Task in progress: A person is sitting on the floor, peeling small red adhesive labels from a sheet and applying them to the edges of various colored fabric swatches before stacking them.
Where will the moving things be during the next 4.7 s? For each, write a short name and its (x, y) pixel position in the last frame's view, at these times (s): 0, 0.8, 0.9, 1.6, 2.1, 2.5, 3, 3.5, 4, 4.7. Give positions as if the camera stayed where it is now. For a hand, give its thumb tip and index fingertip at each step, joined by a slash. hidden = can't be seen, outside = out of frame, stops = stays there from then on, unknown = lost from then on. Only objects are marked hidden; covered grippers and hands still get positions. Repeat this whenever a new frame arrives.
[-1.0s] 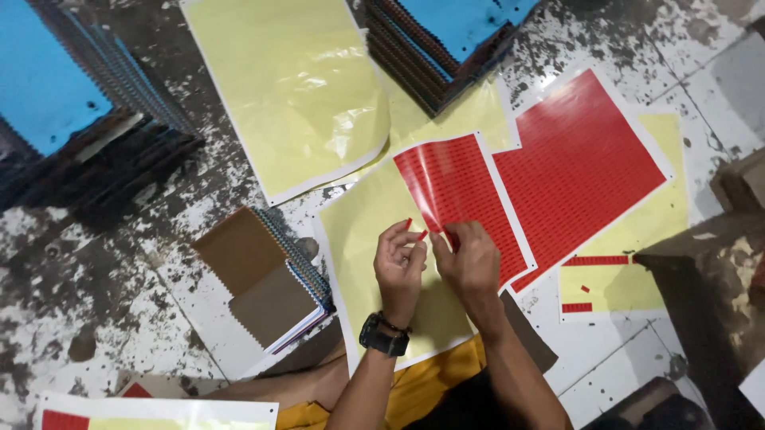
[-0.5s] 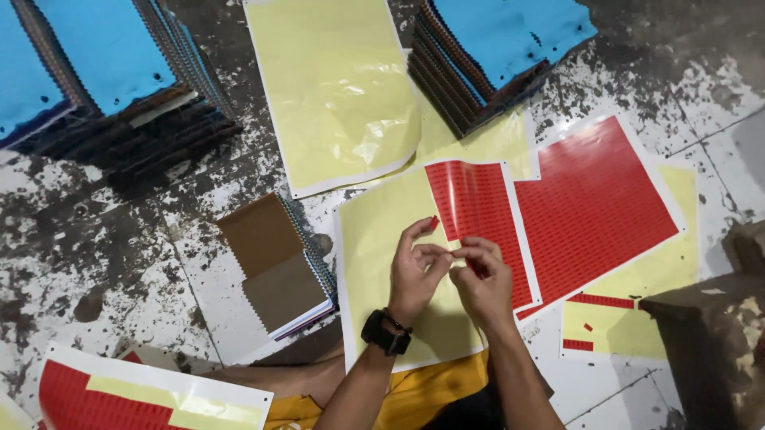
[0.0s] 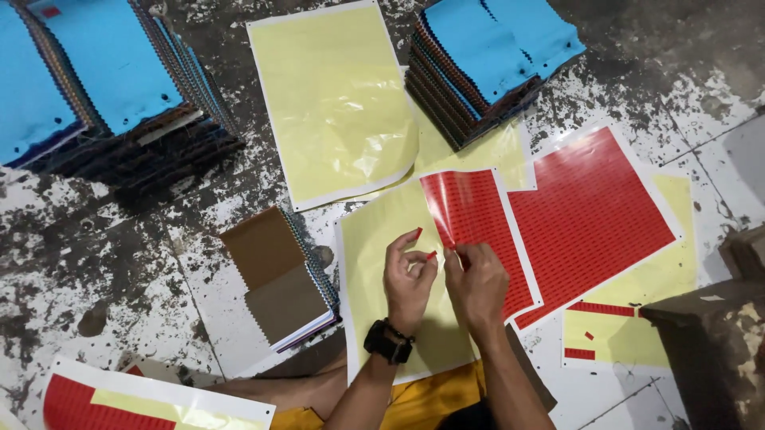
yellow backing sheet partly covered with red labels: (435, 268) (439, 272) (439, 272) (437, 274) (442, 269) (444, 270) (449, 260) (451, 252) stops
small red label: (418, 232) (410, 223) (411, 223) (396, 221) (396, 219) (393, 224) (383, 226) (266, 249) (180, 275) hidden
small red label: (432, 256) (426, 242) (426, 242) (417, 242) (418, 236) (412, 244) (402, 243) (280, 261) hidden hidden
small red label: hidden (434, 255) (434, 256) (421, 257) (424, 248) (417, 255) (407, 255) (291, 276) (215, 300) (218, 235)
small red label: hidden hidden hidden (407, 282) (402, 274) (400, 281) (388, 282) (285, 316) hidden hidden
small red label: hidden hidden hidden hidden hidden (404, 297) (393, 298) (292, 335) (217, 356) hidden
left hand: (434, 261)/(415, 233) (437, 259)/(417, 230) (438, 259)/(417, 230) (390, 244)/(389, 222) (376, 241)/(383, 219) (375, 245)/(382, 226) (366, 247)/(374, 228) (246, 276)/(277, 260) (169, 306)/(222, 300) (212, 270)/(207, 258)
right hand: (450, 253)/(455, 257) (447, 248)/(455, 245) (445, 249)/(455, 247) (447, 242)/(460, 240) (401, 293)/(410, 287) (448, 234)/(460, 231) (456, 230)/(466, 225) (327, 292)/(334, 267) (236, 301)/(230, 296) (226, 232)/(234, 237)

